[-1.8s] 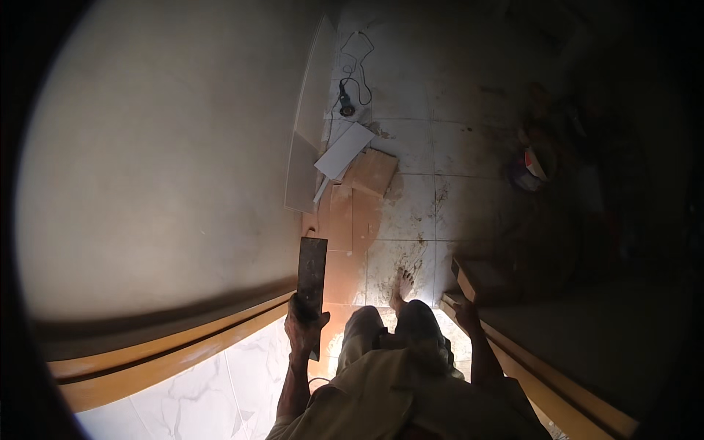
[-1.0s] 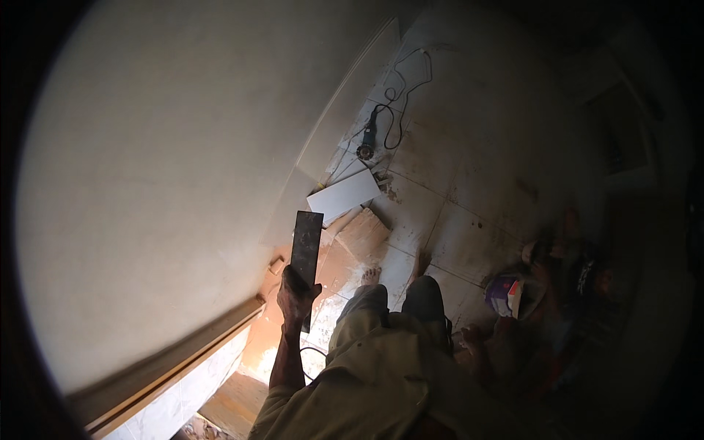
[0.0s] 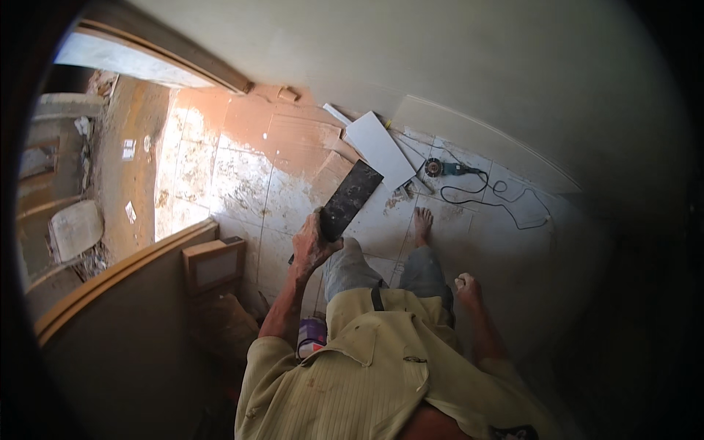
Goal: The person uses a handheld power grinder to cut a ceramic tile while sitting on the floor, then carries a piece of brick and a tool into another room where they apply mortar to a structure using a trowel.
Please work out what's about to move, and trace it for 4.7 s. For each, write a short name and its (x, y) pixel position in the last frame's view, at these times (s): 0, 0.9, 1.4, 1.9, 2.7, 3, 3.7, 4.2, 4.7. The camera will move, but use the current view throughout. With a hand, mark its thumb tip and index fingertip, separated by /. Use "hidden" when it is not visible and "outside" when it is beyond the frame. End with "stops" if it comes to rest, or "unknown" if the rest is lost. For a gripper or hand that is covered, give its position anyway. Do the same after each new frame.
dark ceramic tile strip: (339, 211) (343, 177) (342, 174) (347, 168) (339, 173) stops
teal angle grinder: (449, 168) (449, 168) (449, 168) (449, 168) (443, 169) (437, 162) (422, 160) (429, 157) (402, 170)
left hand: (342, 241)/(325, 211) (347, 189)/(337, 174) (346, 187)/(335, 171) (349, 184)/(337, 169) (386, 193)/(384, 178) (432, 186)/(422, 168) (443, 190)/(441, 188) (437, 200)/(436, 189) (414, 175)/(413, 170)
right hand: (460, 279)/(462, 277) (457, 206)/(457, 204) (427, 196)/(424, 191) (454, 190)/(453, 184) (444, 179)/(447, 164) (433, 172)/(435, 155) (427, 175)/(424, 161) (425, 180)/(430, 171) (413, 187)/(419, 171)

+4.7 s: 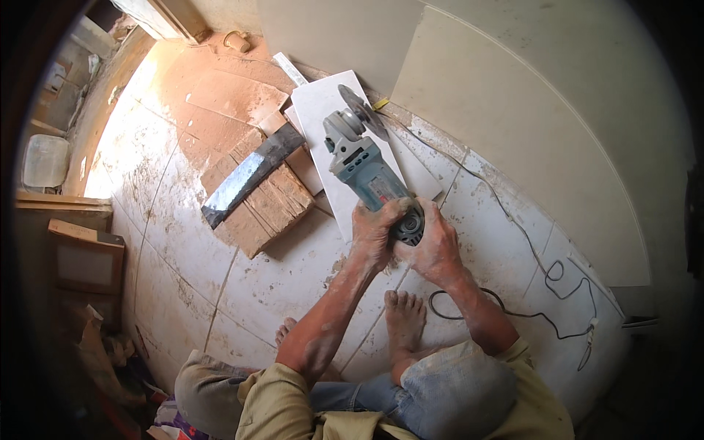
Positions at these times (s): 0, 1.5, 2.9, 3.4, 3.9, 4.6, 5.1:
teal angle grinder: (372, 178) (320, 179) (263, 170) stops
left hand: (404, 197)/(404, 190) (250, 204)/(230, 170) (254, 199)/(240, 178) stops
right hand: (395, 235)/(420, 192) (341, 241)/(368, 200) (288, 226)/(304, 195) (286, 227)/(308, 194) (289, 227)/(305, 201) (289, 227)/(306, 205) (292, 228)/(308, 206)

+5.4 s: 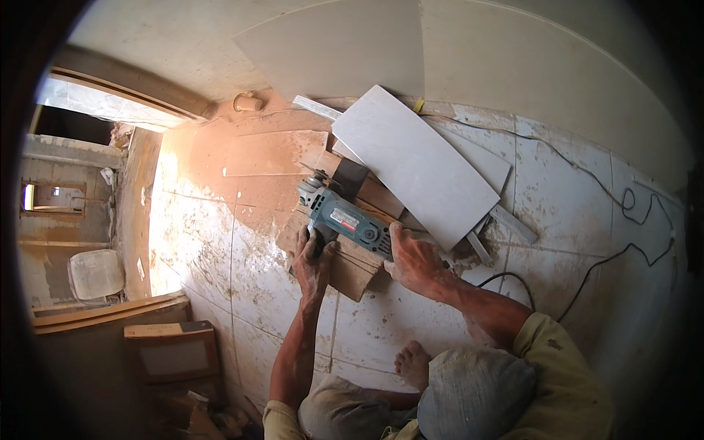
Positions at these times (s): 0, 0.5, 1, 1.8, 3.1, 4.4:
teal angle grinder: (343, 218) (345, 220) (348, 223) (352, 223) (373, 210) (340, 218)
right hand: (392, 258)/(399, 234) (392, 267)/(401, 234) (396, 266)/(405, 235) (401, 269)/(409, 240) (421, 264)/(431, 231) (390, 259)/(396, 236)

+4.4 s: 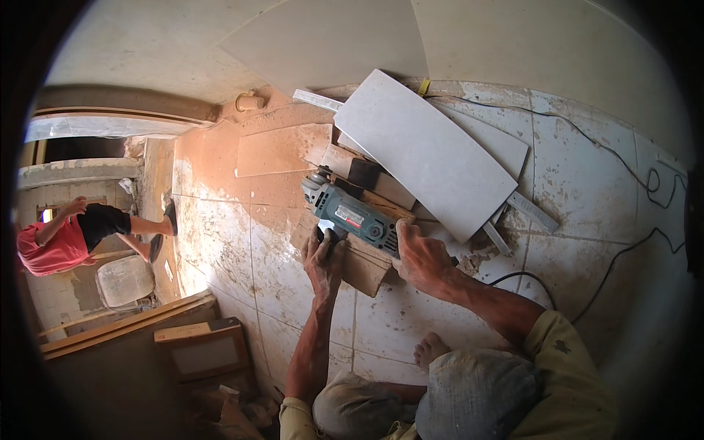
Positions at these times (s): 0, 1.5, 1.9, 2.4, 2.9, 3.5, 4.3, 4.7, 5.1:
dark ceramic tile strip: (332, 229) (332, 228) (332, 227) (332, 227) (331, 228) (339, 214) (331, 229) stops
teal angle grinder: (349, 214) (363, 224) (366, 224) (363, 223) (351, 218) (365, 198) (535, 128) (585, 136) (574, 160)
left hand: (345, 245)/(330, 231) (345, 243)/(330, 230) (345, 244)/(329, 231) (345, 244)/(330, 231) (347, 244)/(330, 231) (347, 243)/(330, 230) (407, 277)/(400, 256) (386, 301)/(384, 287) (358, 317)/(352, 301)
right hand: (403, 254)/(407, 230) (412, 267)/(421, 236) (417, 271)/(425, 239) (414, 268)/(421, 238) (406, 257)/(410, 230) (410, 255)/(423, 221) (561, 189)/(585, 160) (608, 188)/(627, 166) (596, 207)/(611, 180)

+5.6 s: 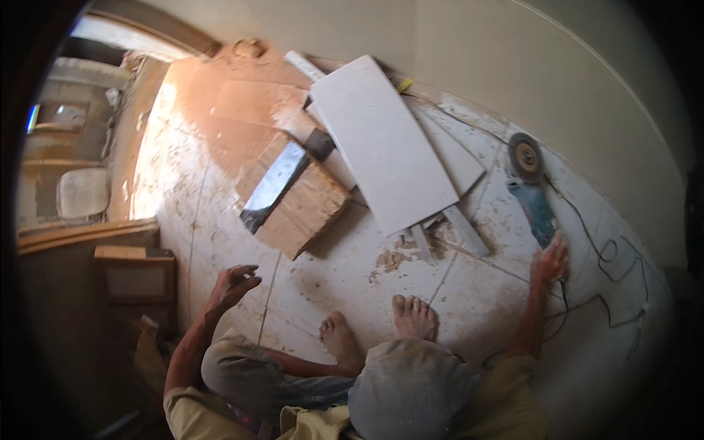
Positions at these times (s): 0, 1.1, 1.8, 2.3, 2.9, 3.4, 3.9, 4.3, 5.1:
dark ceramic tile strip: (274, 184) (274, 184) (275, 184) (271, 183) (212, 169) (33, 227) hidden hidden hidden
left hand: (260, 280)/(257, 268) (246, 223)/(252, 226) (252, 220)/(253, 222) (237, 217)/(241, 213) (200, 212)/(200, 203) (99, 323)/(88, 310) unknown
right hand: (543, 247)/(561, 229) (549, 252)/(566, 229) (546, 252)/(560, 228) (537, 254)/(555, 231) (545, 260)/(567, 233) (182, 269)/(248, 235) unknown

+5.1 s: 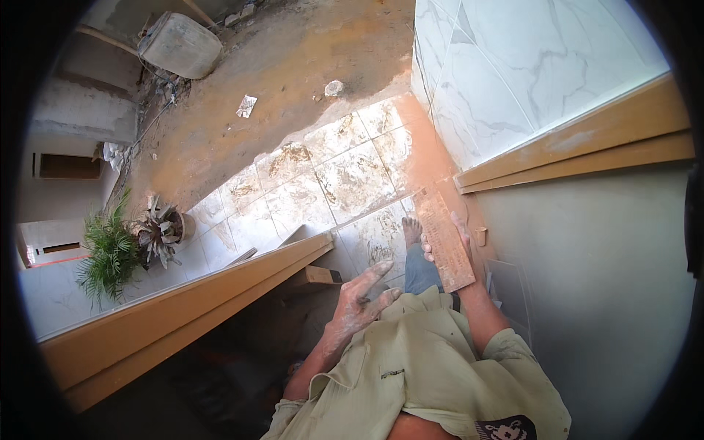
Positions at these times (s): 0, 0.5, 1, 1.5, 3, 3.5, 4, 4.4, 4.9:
dark ceramic tile strip: (444, 242) (428, 106) (391, 39) outside outside outside outside stops
left hand: (397, 300)/(392, 271) (295, 169)/(293, 171) (284, 25)/(283, 27) (305, 89)/(304, 93) outside outside outside unknown
right hand: (456, 212)/(427, 220) (429, 75)/(404, 84) (397, 14)/(377, 19) outside outside outside outside unknown

